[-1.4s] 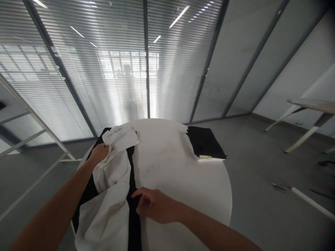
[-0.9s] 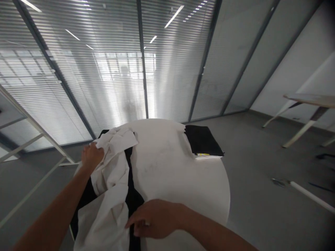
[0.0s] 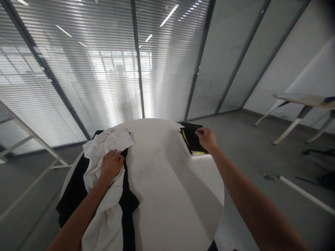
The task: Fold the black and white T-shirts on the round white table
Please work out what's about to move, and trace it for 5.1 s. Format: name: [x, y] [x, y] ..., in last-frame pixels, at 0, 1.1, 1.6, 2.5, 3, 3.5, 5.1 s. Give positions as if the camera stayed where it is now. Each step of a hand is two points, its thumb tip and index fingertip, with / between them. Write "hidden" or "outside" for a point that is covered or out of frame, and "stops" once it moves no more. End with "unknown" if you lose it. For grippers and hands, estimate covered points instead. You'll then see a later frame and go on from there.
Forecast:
plain black T-shirt: [196, 137] [172, 178] [171, 184] [116, 167] [118, 179] hidden [111, 191]
black T-shirt with white and yellow print: [192, 149] [192, 149] [192, 149] [192, 149] [192, 149] [192, 149] [170, 141]
left hand: [121, 157]/[121, 152] [133, 155]/[130, 151] [138, 167]/[136, 159] [99, 119]/[91, 114] [111, 152]/[109, 147] unknown
right hand: [196, 132]/[197, 132] [169, 147]/[168, 145] [190, 179]/[179, 166] [130, 212]/[130, 189] [112, 246]/[118, 232] [155, 179]/[149, 178] [182, 107]/[182, 110]

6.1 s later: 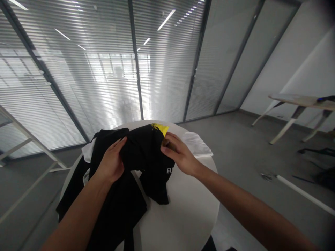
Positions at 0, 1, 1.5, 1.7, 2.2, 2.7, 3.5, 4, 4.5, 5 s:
black T-shirt with white and yellow print: [151, 157] [114, 147] [114, 168] [114, 168] [104, 171] [104, 175] stops
plain white T-shirt: [197, 145] [197, 145] [197, 145] [197, 145] [197, 145] [196, 144] [178, 140] [161, 163] [150, 161] [156, 165]
right hand: [162, 148]/[158, 136] [125, 120]/[126, 120] [132, 195]/[134, 178] [131, 184]/[130, 177] [126, 207]/[126, 199] [181, 148]/[179, 146] [192, 124]/[189, 127] [169, 131]/[169, 134] [158, 153]/[159, 137] [164, 145]/[157, 139]

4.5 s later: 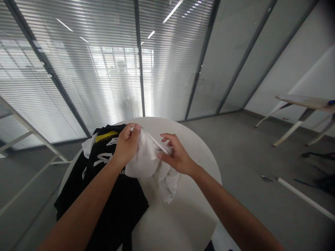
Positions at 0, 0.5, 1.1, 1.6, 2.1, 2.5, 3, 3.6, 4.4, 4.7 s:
plain white T-shirt: [152, 162] [158, 166] [158, 170] [146, 167] [121, 175] [118, 189] [115, 190] [114, 176] stops
left hand: [139, 126]/[141, 131] [146, 143]/[143, 137] [138, 156]/[138, 159] [120, 134]/[118, 134] [104, 88]/[100, 88] [128, 152]/[126, 144] [116, 149]/[115, 142] [156, 169]/[153, 157] unknown
right hand: [160, 153]/[162, 135] [167, 144]/[159, 137] [164, 145]/[162, 138] [171, 188]/[169, 175] [137, 186]/[133, 174] [144, 192]/[137, 188] [162, 162]/[159, 161] [171, 166]/[170, 154] unknown

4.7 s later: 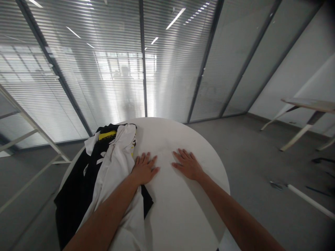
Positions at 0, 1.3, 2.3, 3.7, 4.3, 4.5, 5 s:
plain white T-shirt: [115, 174] [115, 174] [119, 184] [122, 189] [128, 190] [129, 187] [146, 183]
right hand: [173, 164]/[174, 152] [174, 164]/[174, 153] [174, 163]/[175, 153] [176, 163]/[175, 154] [152, 147]/[151, 145] [160, 144]/[161, 143] [189, 143]/[190, 144]

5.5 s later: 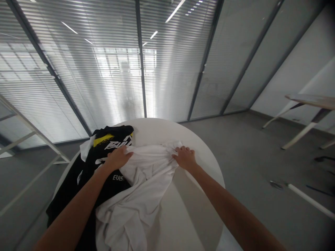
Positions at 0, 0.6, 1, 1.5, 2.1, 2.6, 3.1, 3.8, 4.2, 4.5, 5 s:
plain white T-shirt: [142, 188] [144, 188] [146, 183] [148, 179] [149, 177] [149, 182] [153, 180] [156, 190] [156, 192] [156, 192] [155, 181]
left hand: [132, 153]/[128, 149] [140, 168]/[139, 167] [125, 149]/[126, 151] [103, 124]/[107, 124] [121, 149]/[122, 143] [125, 186]/[131, 186] [118, 222]/[135, 204] unknown
right hand: [174, 155]/[176, 152] [192, 154]/[192, 154] [208, 137]/[199, 136] [208, 124]/[201, 125] [188, 147]/[187, 143] [175, 183]/[167, 182] [197, 174]/[186, 171] [223, 230]/[214, 224] [193, 189]/[190, 191] [169, 191]/[162, 178] [170, 175]/[166, 169]

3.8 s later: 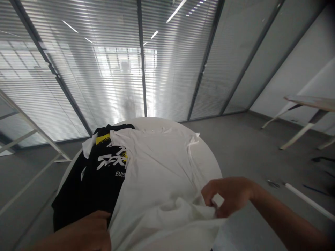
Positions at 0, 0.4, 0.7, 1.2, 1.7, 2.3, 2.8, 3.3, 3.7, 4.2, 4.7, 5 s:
plain white T-shirt: [158, 185] [158, 187] [158, 187] [156, 177] [153, 170] stops
right hand: [221, 221]/[213, 216] [194, 184]/[190, 186] [170, 186]/[163, 174] [170, 171]/[167, 166] [151, 148]/[151, 142] stops

